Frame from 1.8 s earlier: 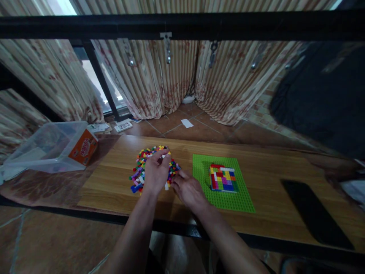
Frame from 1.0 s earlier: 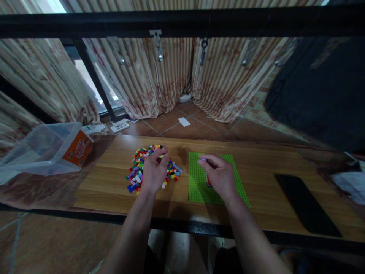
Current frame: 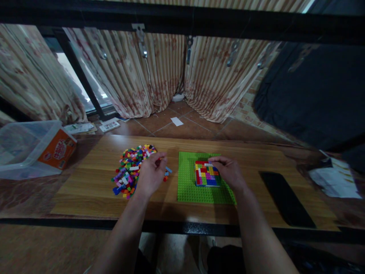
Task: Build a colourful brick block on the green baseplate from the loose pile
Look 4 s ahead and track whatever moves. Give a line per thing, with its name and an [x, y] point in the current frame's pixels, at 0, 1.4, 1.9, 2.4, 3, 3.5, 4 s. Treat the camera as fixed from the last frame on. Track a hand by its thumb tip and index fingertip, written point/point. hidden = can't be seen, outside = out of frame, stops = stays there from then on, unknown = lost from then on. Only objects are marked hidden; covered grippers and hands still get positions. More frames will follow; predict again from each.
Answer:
left hand: [166, 159]/[167, 155] [165, 159]/[167, 155] [153, 154]/[156, 150] [147, 154]/[151, 150] [149, 156]/[151, 151] [151, 156]/[153, 151] [155, 155]/[156, 151]
right hand: [211, 162]/[208, 161] [210, 158]/[209, 156] [199, 160]/[196, 159] [165, 180]/[161, 178] [163, 180]/[161, 179] [162, 179]/[159, 181] [180, 160]/[178, 161]

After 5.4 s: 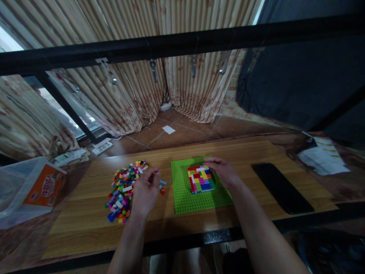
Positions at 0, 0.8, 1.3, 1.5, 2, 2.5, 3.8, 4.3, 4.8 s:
long light blue brick: hidden hidden hidden hidden hidden hidden [142, 202] [144, 193] [147, 185]
left hand: [160, 173]/[161, 169] [155, 174]/[156, 169] [137, 172]/[139, 168] [126, 173]/[127, 168] [98, 179]/[101, 174] [89, 183]/[92, 178] [96, 182]/[98, 178] [120, 181]/[123, 179] [143, 184]/[145, 188]
right hand: [205, 163]/[205, 161] [204, 164]/[205, 162] [174, 180]/[170, 180] [157, 195]/[152, 197] [140, 213]/[133, 207] [145, 208]/[137, 208] [137, 210]/[143, 200] [145, 197]/[146, 195] [147, 184]/[149, 184]

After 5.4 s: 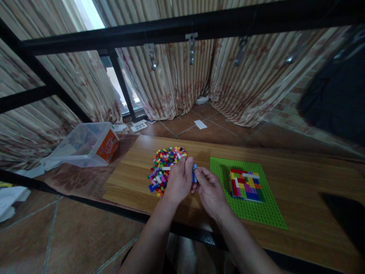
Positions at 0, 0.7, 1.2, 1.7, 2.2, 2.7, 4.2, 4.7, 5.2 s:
long light blue brick: [194, 173] [202, 166] [206, 170] [199, 174] hidden hidden hidden hidden hidden
small purple brick: hidden hidden hidden [182, 171] [192, 170] [198, 168] hidden hidden hidden
small lime green brick: hidden hidden hidden hidden [188, 176] hidden [189, 171] [196, 165] [200, 172]
left hand: [195, 159]/[194, 171] [205, 167]/[200, 174] [187, 169]/[185, 178] [183, 159]/[189, 167] [191, 166]/[195, 165] [203, 168]/[199, 173] [186, 154]/[199, 163] [200, 168]/[198, 171] [201, 173]/[202, 177]
right hand: [195, 169]/[193, 177] [202, 165]/[201, 171] [209, 172]/[207, 173] [203, 173]/[198, 174] [195, 173]/[191, 169] [198, 170]/[197, 170] [190, 175]/[185, 172] [200, 166]/[196, 165] [201, 168]/[200, 172]

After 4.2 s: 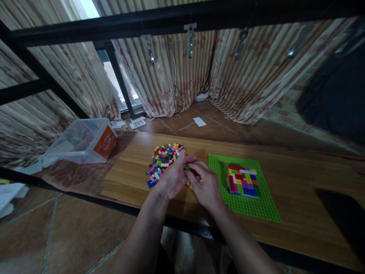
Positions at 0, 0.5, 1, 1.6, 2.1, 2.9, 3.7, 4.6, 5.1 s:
small lime green brick: [187, 167] [194, 161] [198, 168] hidden hidden hidden hidden hidden hidden
left hand: [185, 150]/[197, 159] [198, 165]/[196, 167] [199, 169]/[200, 173] [173, 173]/[174, 175] [152, 163]/[156, 159] [160, 163]/[161, 162] [190, 168]/[188, 163] [185, 165]/[184, 169] [177, 172]/[180, 174]
right hand: [188, 171]/[183, 168] [198, 162]/[194, 161] [199, 164]/[198, 168] [186, 170]/[184, 168] [190, 168]/[187, 168] [191, 168]/[186, 169] [188, 165]/[187, 166] [192, 165]/[189, 166] [189, 170]/[184, 170]

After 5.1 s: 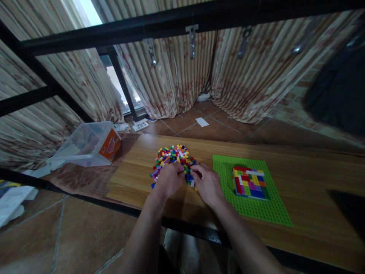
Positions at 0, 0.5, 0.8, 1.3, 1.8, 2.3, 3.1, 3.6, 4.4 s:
small orange brick: hidden hidden hidden hidden hidden hidden [192, 171] [193, 172] [200, 165]
left hand: [181, 174]/[184, 176] [155, 165]/[159, 162] [150, 175]/[151, 170] [158, 177]/[162, 170] [159, 170]/[160, 168] [185, 172]/[185, 170] [194, 166]/[188, 177] [197, 169]/[190, 176] [182, 165]/[180, 173]
right hand: [193, 172]/[188, 171] [195, 171]/[191, 171] [194, 172]/[190, 172] [193, 173]/[188, 173] [193, 173]/[188, 174] [186, 175]/[185, 166] [190, 174]/[187, 167] [191, 174]/[188, 171] [197, 169]/[196, 164]

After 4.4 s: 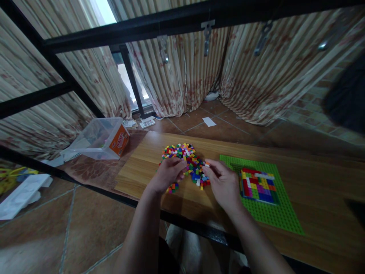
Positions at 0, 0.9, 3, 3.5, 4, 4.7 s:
left hand: [189, 163]/[186, 171] [182, 174]/[186, 173] [161, 177]/[164, 173] [160, 173]/[161, 170] [164, 174]/[164, 172] [172, 175]/[172, 176]
right hand: [204, 168]/[203, 163] [191, 173]/[184, 169] [169, 201]/[162, 192] [167, 205]/[159, 194] [172, 198]/[167, 185] [176, 188]/[174, 179]

